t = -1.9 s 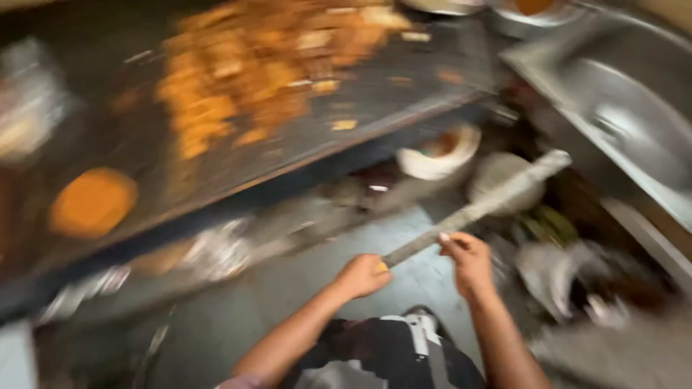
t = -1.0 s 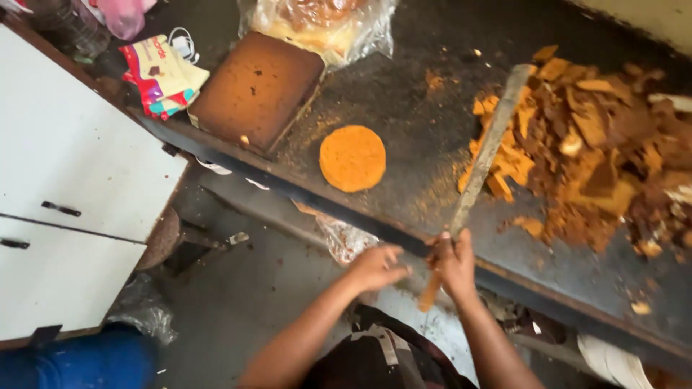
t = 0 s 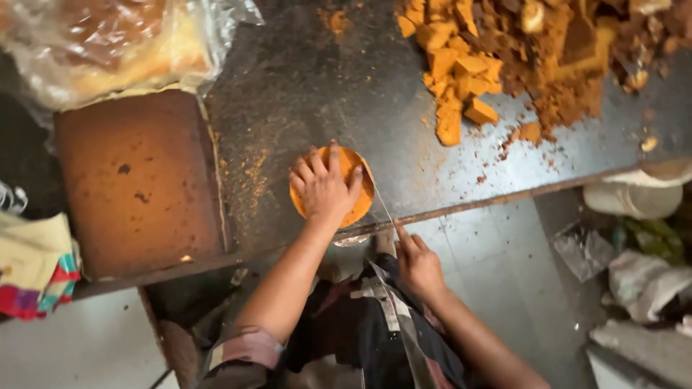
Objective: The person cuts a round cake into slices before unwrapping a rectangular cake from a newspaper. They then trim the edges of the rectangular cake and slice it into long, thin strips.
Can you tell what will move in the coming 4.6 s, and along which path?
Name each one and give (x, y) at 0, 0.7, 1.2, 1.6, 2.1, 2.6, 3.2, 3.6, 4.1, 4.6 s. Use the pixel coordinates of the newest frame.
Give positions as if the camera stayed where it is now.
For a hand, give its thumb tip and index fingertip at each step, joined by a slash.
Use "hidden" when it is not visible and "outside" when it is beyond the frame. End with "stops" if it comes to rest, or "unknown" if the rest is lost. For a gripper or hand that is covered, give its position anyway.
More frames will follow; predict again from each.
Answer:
long knife with wooden handle: (384, 205) (385, 188) (379, 187) (394, 194) (380, 176) (398, 195) (399, 211) (399, 208) (396, 212) (402, 211)
round orange cake: (332, 187) (336, 192) (332, 195) (339, 200) (339, 198) (344, 200) (340, 200) (344, 205) (341, 207) (348, 208)
left hand: (359, 169)/(331, 141) (369, 173)/(349, 151) (368, 174)/(345, 155) (382, 183)/(365, 154) (378, 175)/(355, 156) (384, 174)/(362, 150) (377, 177)/(358, 160) (382, 184)/(366, 170) (381, 183)/(364, 170) (385, 182)/(370, 174)
right hand: (398, 247)/(397, 219) (409, 244)/(410, 218) (400, 232)/(399, 208) (416, 244)/(417, 219) (404, 226)/(403, 203) (421, 245)/(420, 220) (424, 260)/(421, 234) (423, 257)/(421, 231) (423, 261)/(419, 236) (427, 264)/(426, 236)

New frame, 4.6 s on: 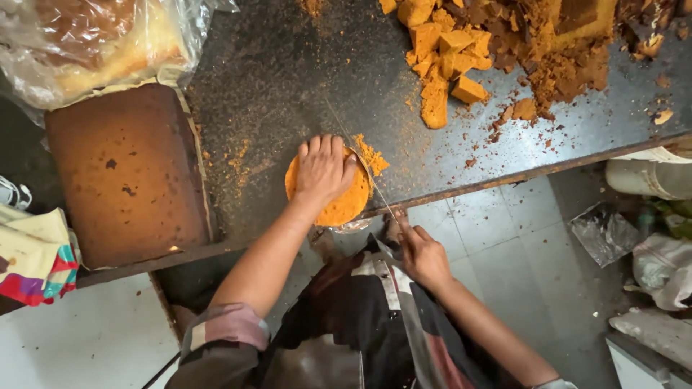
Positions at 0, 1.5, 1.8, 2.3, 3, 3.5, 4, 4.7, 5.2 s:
long knife with wooden handle: (374, 186) (379, 192) (366, 154) (374, 181) (382, 188) (360, 161) (372, 188) (348, 163) (361, 165)
round orange cake: (328, 186) (327, 186) (325, 182) (328, 179) (321, 172) (319, 172) (313, 174) (305, 176) (301, 178)
left hand: (353, 156)/(337, 148) (363, 209)/(353, 161) (360, 227)/(355, 175) (370, 194)/(357, 157) (352, 203)/(358, 162) (360, 194)/(347, 150) (345, 202)/(344, 158) (346, 197)/(334, 154) (345, 209)/(328, 162)
right hand: (402, 239)/(399, 210) (407, 242)/(403, 217) (398, 217)/(394, 189) (396, 233)/(394, 208) (406, 238)/(403, 212) (381, 214)/(379, 188) (394, 238)/(392, 215) (369, 212)/(366, 191) (378, 215)/(374, 194)

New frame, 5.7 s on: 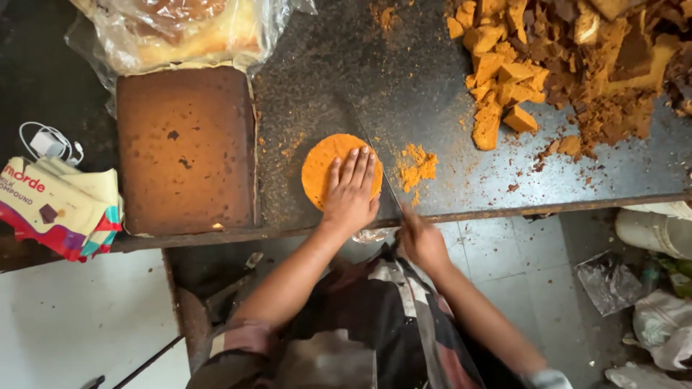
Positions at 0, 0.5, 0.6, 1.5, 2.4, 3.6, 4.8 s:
long knife with wooden handle: (389, 186) (373, 183) (376, 189) (384, 189) (398, 174) (339, 193) (411, 191)
round orange cake: (342, 173) (327, 178) (324, 179) (308, 181) (349, 164) (349, 160) (376, 156)
left hand: (376, 195)/(369, 154) (369, 198)/(347, 150) (363, 197)/(346, 151) (297, 192)/(266, 165) (378, 175)/(366, 138) (378, 172)/(366, 135) (391, 140)/(372, 110)
right hand: (403, 227)/(403, 203) (395, 221)/(391, 196) (397, 228)/(394, 203) (414, 237)/(418, 234) (405, 208)/(406, 223) (365, 230)/(373, 241) (417, 229)/(419, 245)

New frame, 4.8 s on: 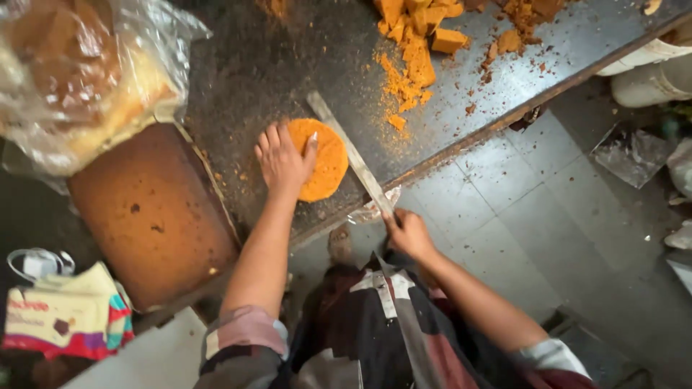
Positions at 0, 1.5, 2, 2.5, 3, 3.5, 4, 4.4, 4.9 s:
long knife with wooden handle: (363, 175) (336, 230) (410, 301) outside outside outside outside (653, 252) (401, 170)
round orange cake: (307, 160) (321, 174) (312, 170) (587, 371) outside outside outside hidden hidden
left hand: (314, 139)/(284, 117) (338, 150)/(307, 125) (295, 147)/(302, 134) (533, 307)/(540, 287) outside outside outside (538, 281)/(531, 280) (358, 248)/(358, 239)
right hand: (381, 210)/(391, 224) (355, 258)/(368, 264) (424, 360)/(427, 372) outside outside outside outside (638, 339)/(620, 330) (440, 206)/(450, 202)

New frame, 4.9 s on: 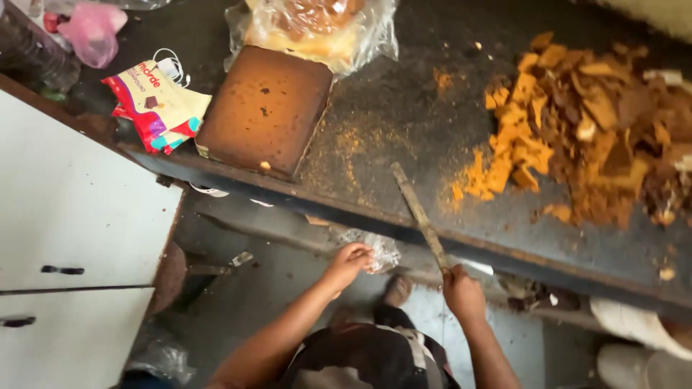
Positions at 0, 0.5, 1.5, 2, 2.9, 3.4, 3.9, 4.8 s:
long knife with wooden handle: (428, 232) (495, 143) (493, 121) stops
rectangular brown cake: (266, 110) (266, 110) (282, 75) (369, 98) (412, 108) (402, 142) (396, 141) (388, 151)
newspaper cake lining: hidden hidden (297, 37) (377, 47) (411, 113) (402, 147) (396, 141) (390, 149)
left hand: (369, 258)/(372, 252) (315, 165)/(312, 159) (263, 71)/(240, 79) (332, 83)/(332, 102) (371, 139)/(367, 143) (348, 174)/(346, 179) (333, 189)/(339, 185) (350, 214)/(352, 215)
right hand: (446, 271)/(453, 275) (492, 161)/(499, 166) (446, 104)/(465, 97) (406, 125)/(428, 118) (465, 99)/(469, 103) (458, 195)/(451, 199) (444, 210)/(443, 201) (427, 225)/(434, 214)

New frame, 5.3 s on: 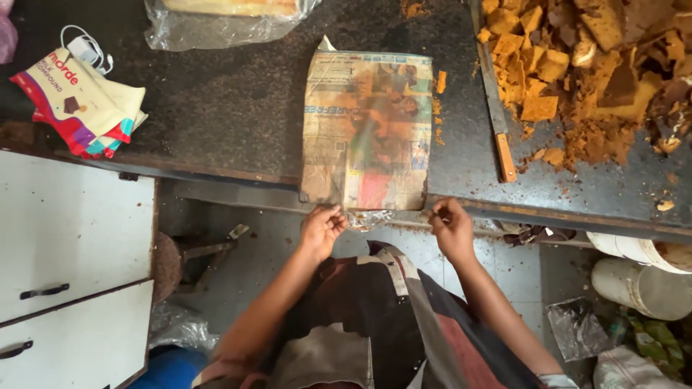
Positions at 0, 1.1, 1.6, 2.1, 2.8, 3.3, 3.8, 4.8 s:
rectangular brown cake: (367, 130) (320, 112) (330, 96) (325, 84) (332, 91) (332, 91) (332, 91) (318, 51)
newspaper cake lining: (367, 130) (602, 18) (349, 121) (361, 133) (383, 157) (382, 169) (391, 183) (189, 256)
left hand: (336, 207)/(332, 210) (281, 139)/(286, 97) (318, 103)/(327, 118) (346, 158)/(345, 142) (379, 150)/(371, 151) (376, 167)/(370, 156) (392, 182)/(378, 143) (171, 241)/(156, 227)
right hand: (433, 216)/(435, 207) (650, 24)/(655, 16) (371, 139)/(361, 119) (423, 75)/(421, 74) (425, 96)/(430, 71) (402, 153)/(395, 148) (412, 176)/(408, 172) (380, 56)/(380, 53)

